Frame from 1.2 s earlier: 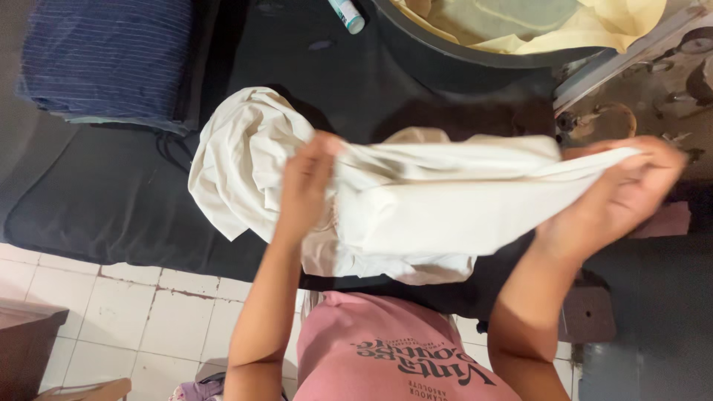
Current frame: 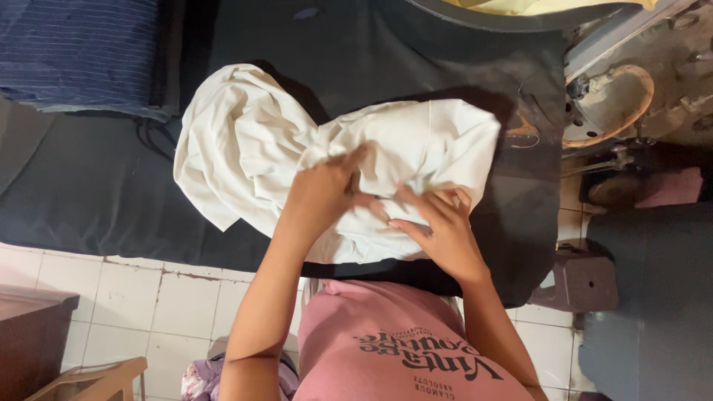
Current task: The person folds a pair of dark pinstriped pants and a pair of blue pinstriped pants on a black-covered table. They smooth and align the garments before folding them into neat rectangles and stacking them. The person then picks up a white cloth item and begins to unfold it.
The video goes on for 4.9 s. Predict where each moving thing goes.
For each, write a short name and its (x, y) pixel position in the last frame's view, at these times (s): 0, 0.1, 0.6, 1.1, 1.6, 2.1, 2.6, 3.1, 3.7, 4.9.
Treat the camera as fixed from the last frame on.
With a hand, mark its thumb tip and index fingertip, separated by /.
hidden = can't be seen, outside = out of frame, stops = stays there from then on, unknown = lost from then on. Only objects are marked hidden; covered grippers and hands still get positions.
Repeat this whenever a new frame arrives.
white cloth garment: (340, 173) (340, 172) (338, 159) (335, 169) (338, 162) (357, 160) (371, 161) (369, 162) (367, 152) (376, 155)
left hand: (369, 196)/(361, 149) (353, 163)/(345, 143) (343, 142)/(310, 89) (373, 188)/(351, 108) (388, 138)/(386, 122) (321, 98)/(338, 59) (323, 170)/(313, 140) (361, 186)/(345, 165) (310, 165)/(282, 135) (353, 165)/(344, 142)
right hand: (393, 226)/(400, 196) (394, 234)/(401, 219) (401, 208)/(402, 199) (392, 165)/(422, 117) (482, 135)/(481, 113) (514, 119)/(533, 83) (607, 115)/(641, 88) (411, 184)/(400, 146) (422, 148)/(432, 113) (413, 169)/(415, 158)

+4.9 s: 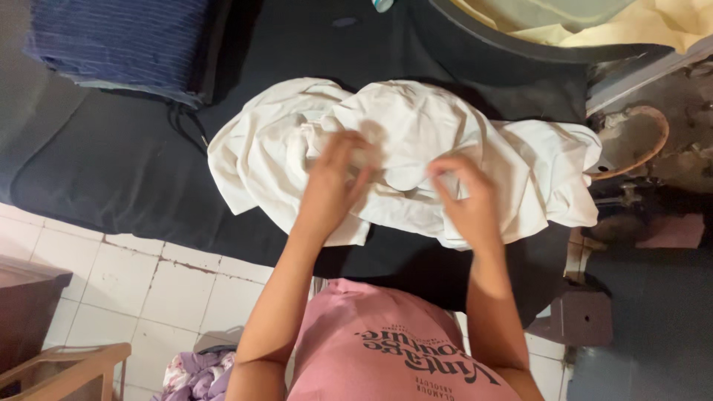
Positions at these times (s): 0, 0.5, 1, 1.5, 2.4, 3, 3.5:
white cloth garment: (396, 162) (400, 161) (412, 164) (418, 173) (415, 158) stops
left hand: (373, 169)/(367, 147) (389, 171)/(363, 149) (316, 113)/(339, 111) (285, 116)/(249, 96) (361, 132)/(352, 110) (361, 131)/(352, 108) (338, 137)/(346, 133)
right hand: (430, 178)/(432, 168) (397, 178)/(417, 151) (397, 183)/(398, 170) (499, 166)/(522, 152) (409, 150)/(410, 127) (410, 146)/(411, 126) (424, 155)/(420, 145)

